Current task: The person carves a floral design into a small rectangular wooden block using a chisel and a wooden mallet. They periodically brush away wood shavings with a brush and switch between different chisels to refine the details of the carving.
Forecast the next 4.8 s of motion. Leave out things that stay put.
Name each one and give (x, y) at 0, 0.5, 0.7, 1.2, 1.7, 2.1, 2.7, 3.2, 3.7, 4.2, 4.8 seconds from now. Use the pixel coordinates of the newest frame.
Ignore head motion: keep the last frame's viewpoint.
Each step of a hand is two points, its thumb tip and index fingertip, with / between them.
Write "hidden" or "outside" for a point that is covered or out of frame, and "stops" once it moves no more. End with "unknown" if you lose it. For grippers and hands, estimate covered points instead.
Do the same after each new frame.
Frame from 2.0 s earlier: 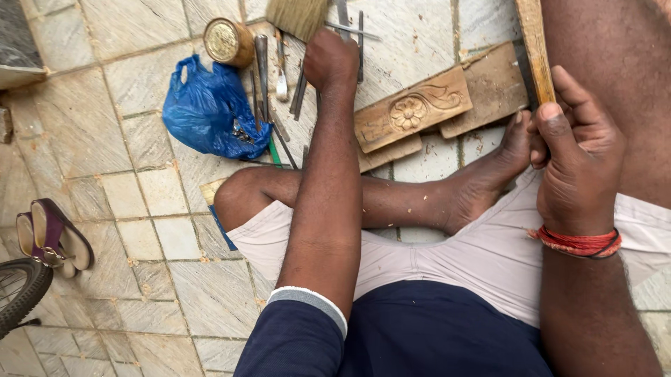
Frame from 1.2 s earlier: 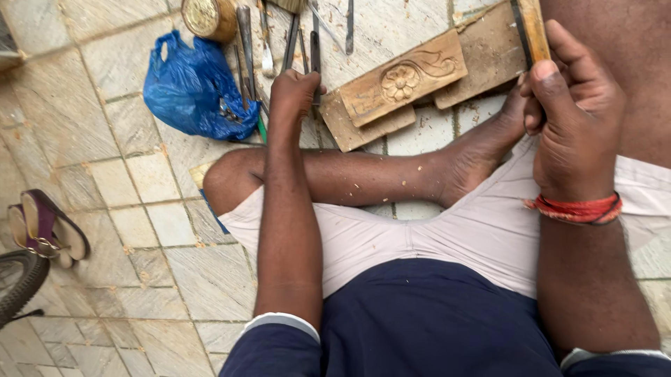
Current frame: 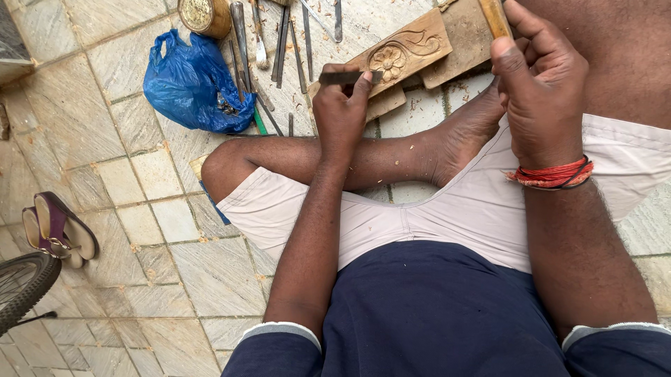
flat wooden mallet stick: (495, 21) (445, 35) (393, 40) (370, 60) (427, 28) (494, 30) (501, 29) (490, 34) (340, 65) (399, 47) (498, 23)
wide flat steel chisel: (349, 78) (361, 74) (375, 69) (371, 68) (367, 67) (353, 61) (341, 79) (357, 83) (343, 80) (330, 77) (273, 38)
left hand: (366, 76)/(357, 77) (376, 74)/(363, 70) (383, 76)/(369, 63) (377, 80)/(365, 81) (379, 70)/(367, 66) (372, 64)/(365, 59) (360, 74)/(354, 67) (374, 75)/(371, 77) (393, 86)/(382, 77) (350, 68)/(345, 64) (284, 65)/(280, 55)
right hand: (497, 45)/(505, 11) (454, 82)/(471, 36) (433, 106)/(448, 59) (420, 109)/(423, 67) (459, 81)/(475, 38) (482, 61)/(508, 16) (484, 52)/(513, 3) (473, 58)/(501, 17) (410, 124)/(417, 84) (436, 98)/(456, 54) (495, 47)/(496, 20)

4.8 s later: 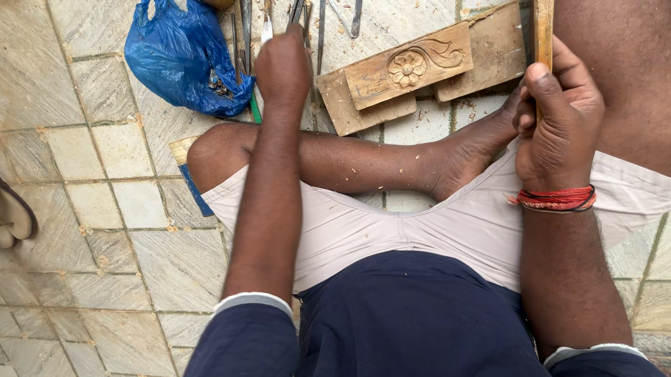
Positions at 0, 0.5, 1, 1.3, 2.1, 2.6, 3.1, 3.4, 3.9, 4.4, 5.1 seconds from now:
flat wooden mallet stick: (543, 42) (536, 32) (522, 3) (535, 5) (525, 12) (528, 24) (530, 35) (507, 41) (407, 28) (389, 19) (379, 52)
wide flat steel chisel: (297, 15) (310, 28) (296, 47) stops
narrow dark steel chisel: (307, 23) (307, 23) (307, 23) (307, 23) (304, 35) (303, 42) (383, 63) (388, 62) (389, 63) (390, 64) (383, 79)
left hand: (298, 46)/(295, 35) (339, 58)/(319, 40) (382, 115)/(359, 70) (278, 63)/(284, 55) (308, 66)/(295, 67) (315, 69)/(305, 70) (389, 74)/(378, 71) (391, 74)/(381, 71) (390, 77)/(383, 74) (391, 77)/(383, 74) (385, 84)/(377, 88)
right hand: (538, 66)/(540, 39) (536, 66)/(529, 46) (526, 66)/(519, 54) (536, 74)/(527, 67) (529, 69)/(519, 57) (531, 67)/(523, 49) (528, 65)/(528, 39) (504, 81)/(511, 40) (457, 107)/(473, 59) (462, 102)/(473, 61) (440, 99)/(437, 65)

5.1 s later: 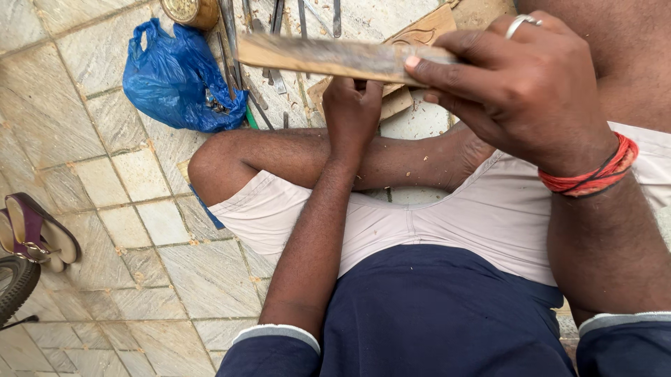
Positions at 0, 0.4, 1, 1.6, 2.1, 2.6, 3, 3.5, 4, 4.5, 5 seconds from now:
flat wooden mallet stick: (346, 59) (329, 47) (334, 38) (327, 33) (322, 23) (326, 29) (326, 22) (362, 17) (550, 22) (573, 4) (556, 18)
narrow dark steel chisel: (359, 83) (356, 74) (354, 65) (361, 68) (360, 60) (361, 66) (362, 58) (344, 58) (454, 17) (457, 61) (456, 56)
left hand: (373, 75)/(365, 80) (373, 71)/(361, 71) (376, 69)/(363, 69) (377, 69)/(365, 67) (377, 69)/(364, 61) (379, 69)/(370, 63) (381, 70)/(370, 65) (364, 59)/(346, 43) (456, 40)/(465, 15) (479, 54)/(482, 49) (476, 46)/(479, 46)
right hand: (420, 97)/(411, 63) (419, 90)/(407, 57) (428, 84)/(417, 44) (431, 85)/(427, 46) (419, 81)/(410, 41) (437, 79)/(426, 40) (418, 79)/(409, 41) (450, 71)/(455, 26) (558, 68)/(540, 39) (571, 74)/(558, 48) (552, 80)/(549, 42)

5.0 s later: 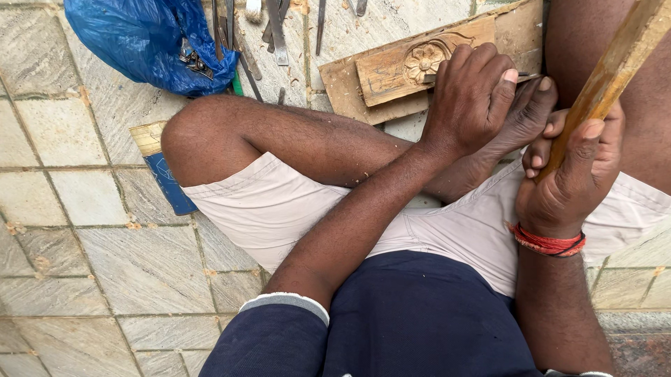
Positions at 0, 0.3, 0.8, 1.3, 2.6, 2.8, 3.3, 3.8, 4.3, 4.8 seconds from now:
flat wooden mallet stick: (611, 71) (619, 75) (633, 76) (581, 52) (542, 56) (625, 63) (622, 58) (617, 61) (589, 58) (596, 62)
left hand: (511, 75)/(506, 75) (512, 73)/(506, 74) (513, 71)/(508, 72) (516, 71)/(511, 72) (516, 61)/(511, 60) (519, 64)/(514, 61) (523, 71)/(515, 70) (522, 68)/(518, 69) (523, 67)/(518, 65) (521, 65)/(515, 57)
right hand: (601, 127)/(587, 90) (600, 132)/(600, 92) (562, 139)/(601, 105) (548, 137)/(581, 102) (554, 127)/(592, 95) (568, 128)/(607, 96) (576, 123)/(609, 90) (578, 125)/(611, 91) (552, 132)/(583, 98) (555, 121)/(580, 90)

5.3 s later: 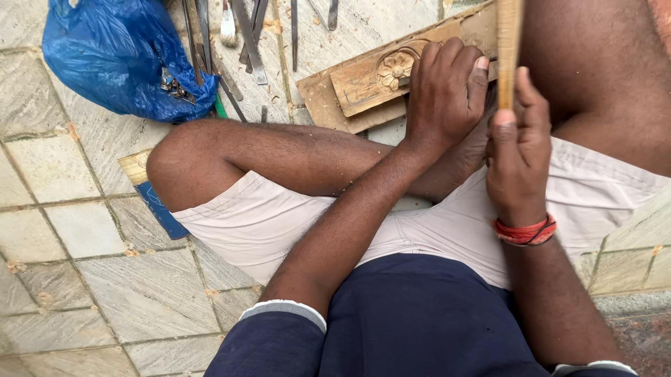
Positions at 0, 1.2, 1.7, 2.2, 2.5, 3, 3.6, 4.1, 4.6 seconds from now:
flat wooden mallet stick: (508, 50) (562, 51) (557, 55) (503, 58) (505, 59) (549, 62) (541, 76) (525, 80) (452, 54)
narrow dark steel chisel: (449, 70) (448, 72) (449, 70) (445, 72) (447, 75) (454, 84) (354, 73) (357, 74) (367, 66)
left hand: (484, 60)/(477, 62) (482, 67)/(480, 66) (481, 63)/(478, 62) (475, 63)/(474, 67) (478, 67)/(477, 71) (450, 100)/(452, 81) (367, 65)/(360, 62) (368, 66)/(360, 66) (387, 72)/(373, 66)
right hand: (517, 111)/(540, 74) (538, 111)/(563, 76) (536, 110)/(560, 73) (517, 122)/(548, 86) (520, 125)/(553, 88) (529, 114)/(556, 81) (529, 115)/(553, 80) (518, 121)/(541, 83) (476, 129)/(512, 64)

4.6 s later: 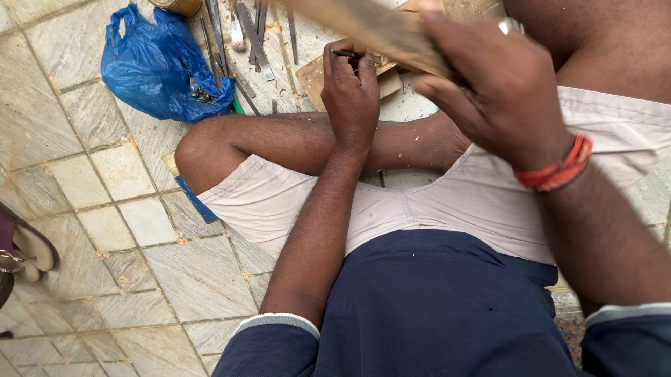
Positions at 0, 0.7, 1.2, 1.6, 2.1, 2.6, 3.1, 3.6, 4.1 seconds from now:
flat wooden mallet stick: (372, 26) (342, 41) (304, 19) (324, 47) (307, 26) (306, 26) (318, 41) (401, 15) (324, 31)
right hand: (418, 91)/(433, 21) (394, 62)/(386, 28) (408, 61)/(397, 19) (386, 67)/(375, 35) (382, 63)/(377, 26) (398, 49)/(390, 22) (387, 64)/(381, 32) (450, 54)/(448, 18) (429, 72)/(426, 39)

